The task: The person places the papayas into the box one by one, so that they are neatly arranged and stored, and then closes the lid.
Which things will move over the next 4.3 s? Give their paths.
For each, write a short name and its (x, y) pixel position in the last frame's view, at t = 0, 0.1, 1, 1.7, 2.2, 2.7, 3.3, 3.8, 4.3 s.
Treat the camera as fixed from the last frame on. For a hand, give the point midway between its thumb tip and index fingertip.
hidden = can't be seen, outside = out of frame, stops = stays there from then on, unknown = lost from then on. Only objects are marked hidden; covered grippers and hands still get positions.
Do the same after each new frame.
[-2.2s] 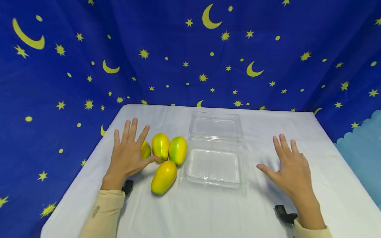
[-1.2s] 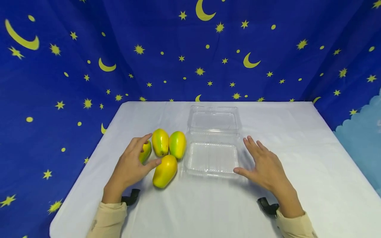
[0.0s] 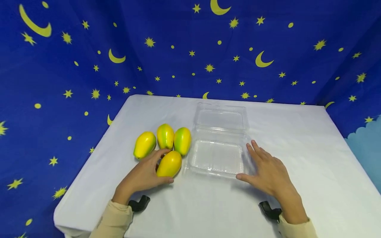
yellow papaya: (170, 165) (169, 165) (168, 160) (183, 143) (195, 142) (199, 153) (200, 159) stops
left hand: (170, 165) (170, 165) (168, 160) (184, 142) (197, 142) (200, 153) (201, 158) (203, 159) (201, 153)

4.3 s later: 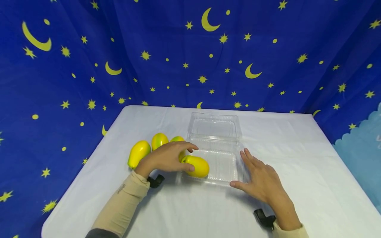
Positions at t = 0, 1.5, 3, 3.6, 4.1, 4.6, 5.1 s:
yellow-green papaya: (139, 153) (139, 153) (139, 155) (139, 148) (144, 137) (155, 127) (175, 122)
left hand: (195, 159) (142, 137) (139, 150) (135, 143) (139, 134) (151, 124) (172, 120)

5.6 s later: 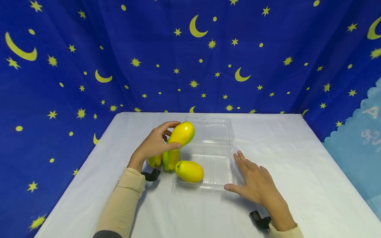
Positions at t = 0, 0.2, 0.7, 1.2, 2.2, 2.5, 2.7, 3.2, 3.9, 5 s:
yellow-green papaya: (181, 136) (185, 141) (190, 147) (189, 150) (191, 154) stops
left hand: (179, 134) (183, 139) (188, 147) (190, 148) (191, 151) (191, 150) (189, 147) (179, 134) (161, 126) (151, 144)

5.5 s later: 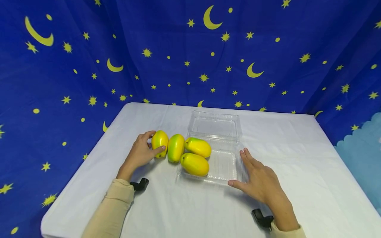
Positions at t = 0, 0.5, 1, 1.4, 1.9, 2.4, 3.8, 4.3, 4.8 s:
yellow papaya with green stripe: (160, 144) (160, 144) (159, 143) (158, 139) (155, 126) (170, 122) (217, 133) (229, 158) (228, 168)
left hand: (159, 139) (158, 139) (156, 139) (153, 135) (150, 125) (162, 122) (210, 133) (222, 156) (222, 164)

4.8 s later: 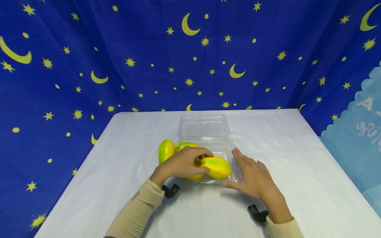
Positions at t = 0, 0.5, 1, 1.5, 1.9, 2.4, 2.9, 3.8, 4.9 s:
left hand: (210, 165) (212, 170) (210, 169) (206, 162) (192, 143) (168, 131) (161, 140) (160, 144) (164, 147)

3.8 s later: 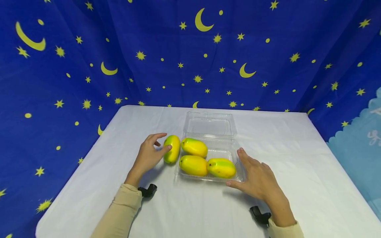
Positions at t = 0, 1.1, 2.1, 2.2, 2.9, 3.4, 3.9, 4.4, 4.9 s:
yellow-green papaya: (171, 149) (173, 150) (172, 150) (172, 150) (173, 149) (169, 141) (175, 131) (189, 125) (203, 122)
left hand: (167, 140) (170, 143) (171, 145) (171, 145) (168, 145) (163, 138) (166, 130) (177, 124) (188, 122)

